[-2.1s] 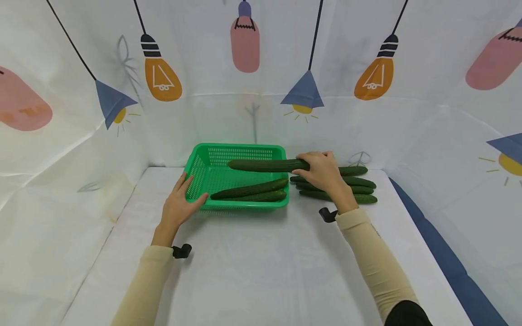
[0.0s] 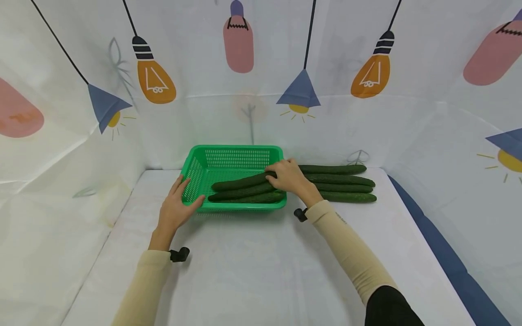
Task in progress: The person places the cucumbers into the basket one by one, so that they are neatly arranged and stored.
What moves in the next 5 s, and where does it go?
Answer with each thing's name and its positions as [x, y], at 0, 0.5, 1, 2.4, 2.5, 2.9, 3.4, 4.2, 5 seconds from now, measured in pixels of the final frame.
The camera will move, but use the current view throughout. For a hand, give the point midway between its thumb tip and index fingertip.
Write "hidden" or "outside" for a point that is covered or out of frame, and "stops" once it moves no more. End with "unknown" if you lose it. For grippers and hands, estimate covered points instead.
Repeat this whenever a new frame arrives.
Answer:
right hand: [264, 174] [264, 174] [267, 174] [333, 181] [339, 183] [361, 187] [368, 190] [365, 199] [358, 202]

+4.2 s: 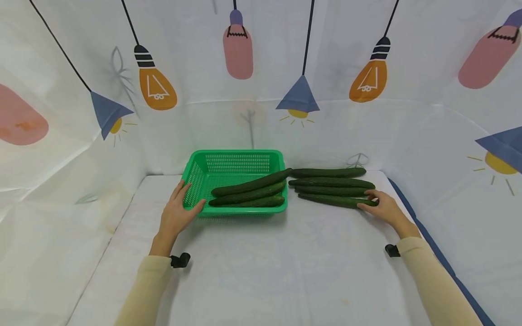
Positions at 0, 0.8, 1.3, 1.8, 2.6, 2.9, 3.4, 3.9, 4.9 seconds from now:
green cucumber: [338, 201] [335, 201] [335, 196] [338, 174] [309, 164] [293, 164] [272, 168] [263, 168] [258, 176]
right hand: [365, 201] [358, 204] [359, 196] [362, 180] [332, 168] [316, 166] [292, 167] [282, 164] [269, 168]

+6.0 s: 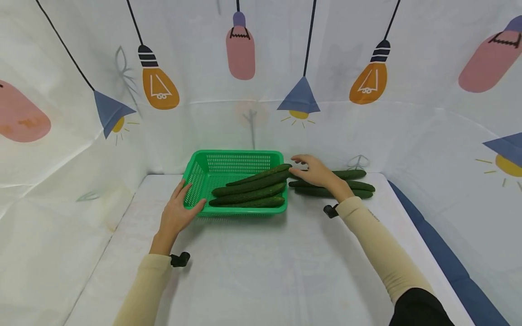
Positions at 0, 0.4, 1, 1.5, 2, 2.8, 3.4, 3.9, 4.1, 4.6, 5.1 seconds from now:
green cucumber: [329, 192] [329, 192] [329, 192] [332, 195] [333, 195] [333, 197] [333, 198] [332, 189] [331, 186] [331, 174] [316, 168]
right hand: [292, 165] [323, 172] [348, 189] [352, 196] [354, 199] [353, 201] [353, 203] [354, 195] [355, 192] [353, 181] [340, 175]

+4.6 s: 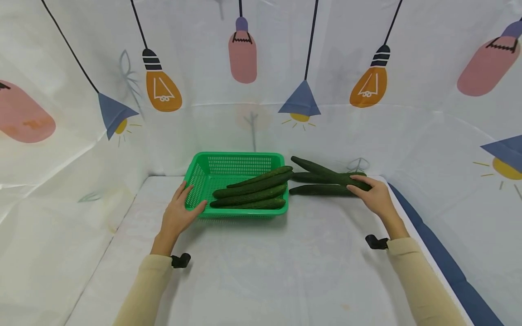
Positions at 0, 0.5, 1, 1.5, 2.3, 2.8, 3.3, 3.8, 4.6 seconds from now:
green cucumber: [331, 176] [317, 170] [293, 173] [271, 183] [250, 196] [246, 198] [248, 199] stops
right hand: [353, 183] [340, 177] [317, 177] [295, 186] [272, 196] [265, 198] [266, 197] [274, 192] [300, 191]

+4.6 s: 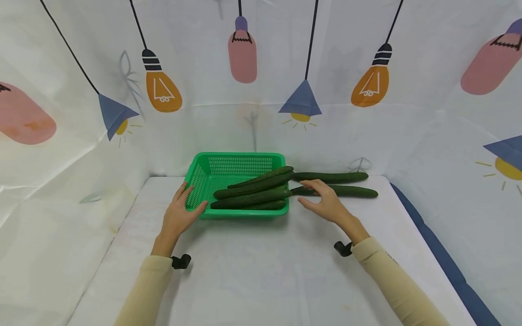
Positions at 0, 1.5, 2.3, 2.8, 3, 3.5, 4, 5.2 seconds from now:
green cucumber: [337, 190] [331, 196] [332, 194] [332, 196] [332, 197] [331, 203] [328, 205] [334, 183]
right hand: [301, 192] [357, 199] [357, 197] [357, 199] [357, 202] [354, 212] [351, 217] [359, 198]

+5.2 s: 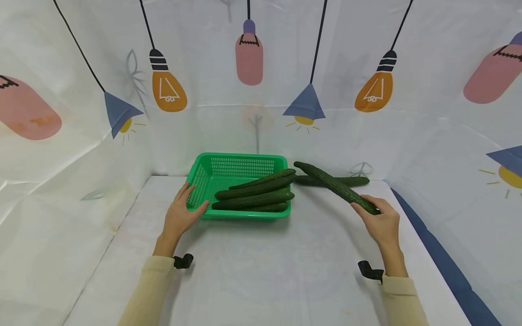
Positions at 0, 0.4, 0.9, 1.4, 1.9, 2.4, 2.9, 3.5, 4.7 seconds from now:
green cucumber: [337, 187] [325, 177] [298, 172] [280, 180] [277, 180] [274, 183] [270, 185] [263, 186] [254, 188]
right hand: [361, 202] [348, 190] [322, 182] [303, 185] [300, 185] [297, 186] [293, 187] [287, 185] [269, 187]

